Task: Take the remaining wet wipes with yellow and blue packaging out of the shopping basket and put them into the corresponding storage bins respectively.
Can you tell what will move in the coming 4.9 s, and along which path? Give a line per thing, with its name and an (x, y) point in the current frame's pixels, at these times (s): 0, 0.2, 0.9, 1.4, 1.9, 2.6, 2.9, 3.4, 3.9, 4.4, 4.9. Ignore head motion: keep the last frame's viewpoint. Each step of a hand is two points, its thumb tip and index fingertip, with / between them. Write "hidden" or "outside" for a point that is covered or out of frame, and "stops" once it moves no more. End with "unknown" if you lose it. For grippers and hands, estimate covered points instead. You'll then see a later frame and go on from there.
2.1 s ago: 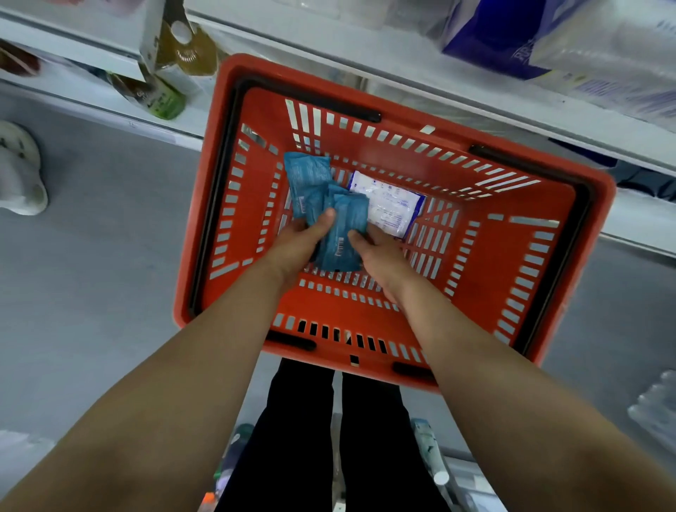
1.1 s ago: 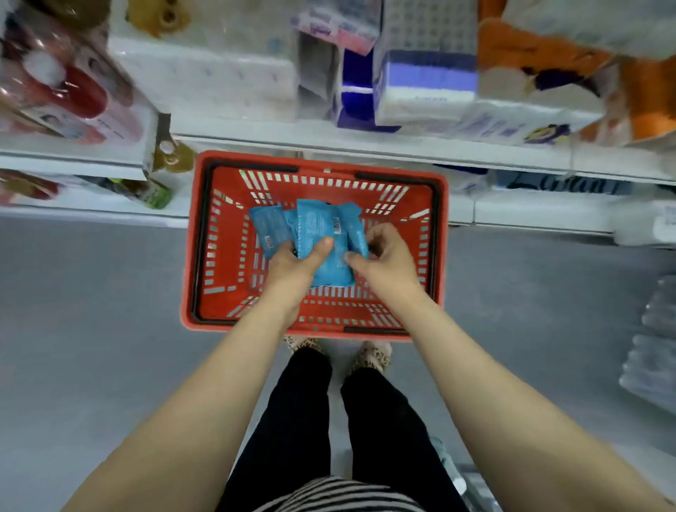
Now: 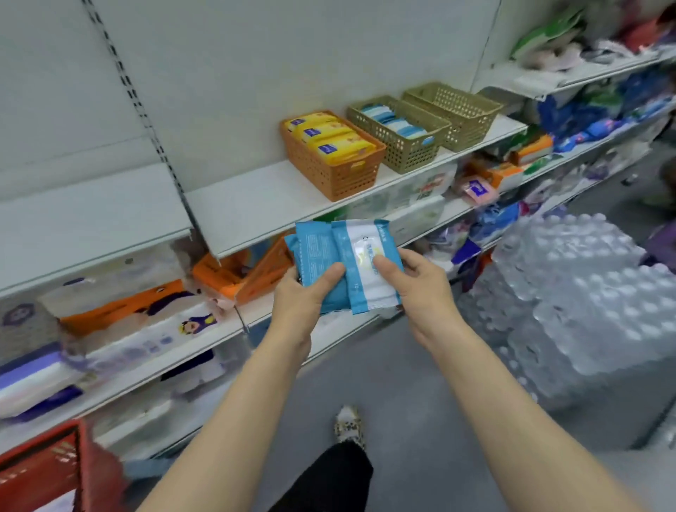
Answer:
stack of light blue wet wipe packs: (330, 265) (370, 201) (411, 101) (376, 98) (376, 100) (387, 97) (390, 83) (385, 89) (390, 92) (376, 96) (384, 98)
light blue wet wipe pack: (370, 265) (417, 200) (446, 90) (412, 102) stops
light blue wet wipe pack: hidden hidden hidden hidden hidden (416, 63) (414, 71) (408, 86) (418, 81) (421, 124) (423, 124)
left hand: (342, 266)/(330, 258) (378, 200)/(367, 197) (424, 102)/(406, 103) (385, 94)/(372, 99) (385, 95)/(372, 99) (386, 89)/(380, 91) (406, 74)/(389, 80) (399, 86)/(386, 88) (406, 96)/(389, 94) (388, 92)/(372, 96) (395, 94)/(380, 97)
right hand: (374, 260)/(374, 253) (416, 203)/(422, 187) (431, 75)/(425, 92) (400, 105)/(397, 104) (394, 118)/(379, 119) (413, 58)/(411, 62) (406, 66)/(396, 83) (405, 89)/(400, 89) (415, 71)/(410, 62) (415, 123)/(415, 118) (412, 104)/(396, 109)

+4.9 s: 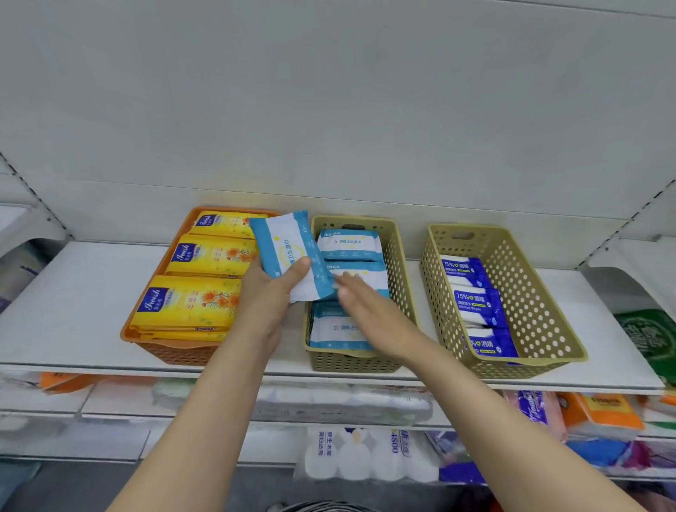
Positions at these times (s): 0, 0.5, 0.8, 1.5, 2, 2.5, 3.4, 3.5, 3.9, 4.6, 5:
stack of light blue wet wipe packs: (292, 257) (325, 269) (309, 248) (278, 236) (294, 233) (337, 248) (341, 244) (344, 251) (362, 256) (343, 278) (343, 278)
light blue wet wipe pack: hidden (342, 270) (355, 261) (350, 234) (341, 238) stops
left hand: (310, 260)/(296, 248) (342, 272)/(331, 258) (330, 267)/(314, 248) (288, 238)/(276, 228) (300, 233)/(291, 221) (330, 254)/(340, 224) (335, 250)/(326, 237) (338, 249)/(335, 233) (311, 245)/(305, 236) (320, 266)/(309, 247) (322, 267)/(311, 248)
right hand: (337, 288)/(334, 273) (349, 252)/(354, 256) (355, 256)/(360, 254) (358, 229)/(377, 223) (341, 221)/(346, 216) (345, 228)/(346, 229) (351, 249)/(365, 232) (363, 235)/(375, 214) (371, 252)/(391, 237) (342, 258)/(352, 232) (342, 261)/(354, 235)

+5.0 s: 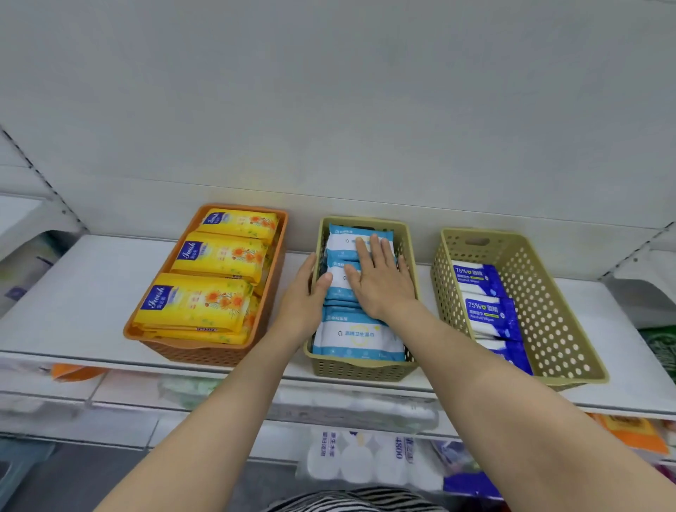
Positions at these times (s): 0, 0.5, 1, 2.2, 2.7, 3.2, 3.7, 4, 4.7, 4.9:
left hand: (327, 270)/(318, 249) (312, 263)/(298, 238) (8, 353)/outside outside outside outside outside outside outside outside
right hand: (349, 264)/(363, 237) (355, 259)/(364, 245) (193, 276)/(191, 226) outside outside outside outside outside outside outside

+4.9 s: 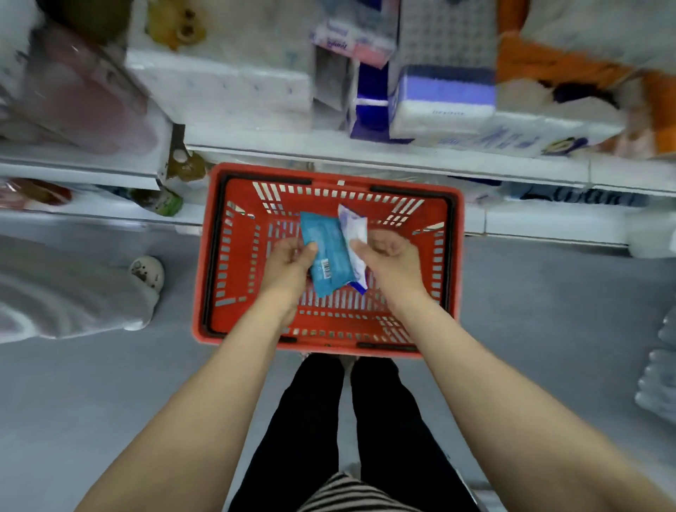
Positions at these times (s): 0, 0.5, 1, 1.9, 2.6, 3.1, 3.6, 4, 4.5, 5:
light blue wet wipe pack: (325, 253) (442, 268) outside outside outside outside outside outside outside outside
white and dark blue alcohol wipe pack: (355, 247) (485, 252) outside outside outside outside outside outside stops
left hand: (314, 246)/(312, 249) (480, 258)/(471, 241) outside outside outside outside outside outside outside outside
right hand: (354, 244)/(361, 238) (497, 268)/(519, 226) outside outside outside outside outside outside outside outside

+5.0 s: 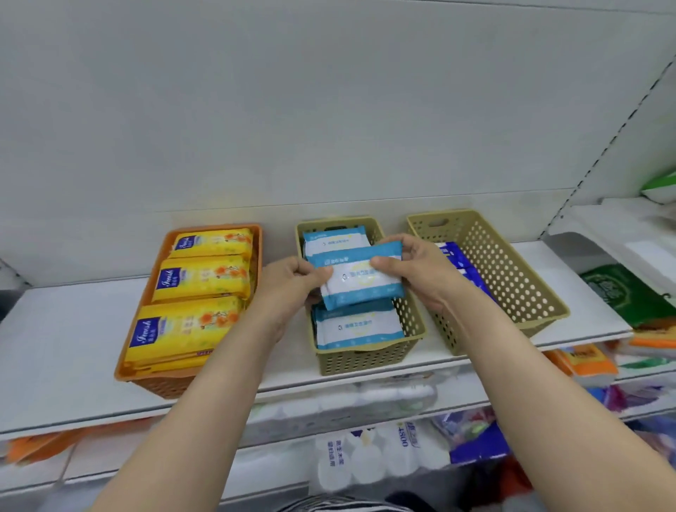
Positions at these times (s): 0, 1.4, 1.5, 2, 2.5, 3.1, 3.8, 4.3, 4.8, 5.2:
light blue wet wipe pack: (357, 274) (342, 279) (336, 279) stops
left hand: (329, 269)/(321, 277) (347, 296)/(328, 271) (334, 271)/(313, 245) (324, 268)/(307, 246) (304, 275)/(301, 258) (304, 276)/(307, 259) (305, 273)/(310, 257) (305, 273)/(309, 258) (306, 275)/(309, 260) (316, 265)/(301, 252)
right hand: (372, 265)/(375, 247) (356, 300)/(357, 260) (351, 275)/(350, 243) (332, 297)/(337, 261) (322, 293)/(323, 261) (317, 301)/(320, 266) (323, 257)/(327, 235) (320, 266)/(324, 239) (320, 292)/(327, 259) (406, 225)/(406, 206)

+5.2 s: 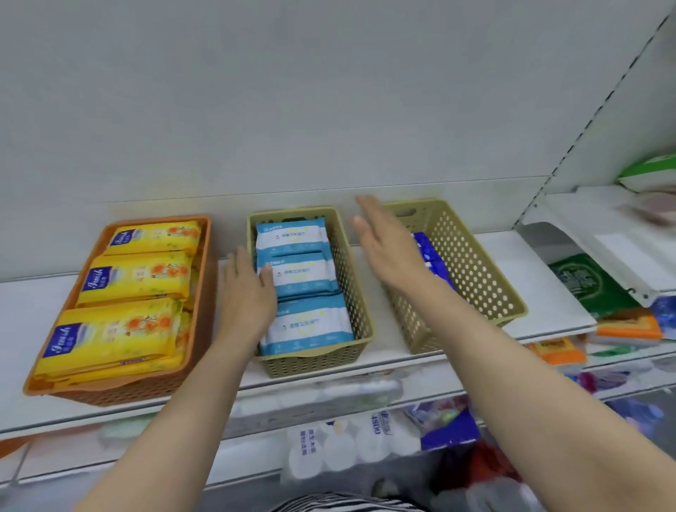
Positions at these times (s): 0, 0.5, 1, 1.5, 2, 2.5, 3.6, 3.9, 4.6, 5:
left hand: (262, 262)/(248, 247) (401, 257)/(385, 233) (398, 255)/(382, 233) (399, 255)/(383, 234) (401, 254)/(383, 233) (403, 254)/(384, 234) (402, 256)/(384, 233) (399, 256)/(381, 234) (352, 217)/(335, 186) (152, 247)/(152, 216)
right hand: (358, 219)/(361, 197) (393, 261)/(388, 239) (389, 261)/(387, 240) (414, 316)/(399, 253) (411, 287)/(407, 243) (396, 281)/(402, 239) (397, 261)/(399, 239) (396, 276)/(398, 247) (365, 192)/(364, 179) (162, 232)/(172, 210)

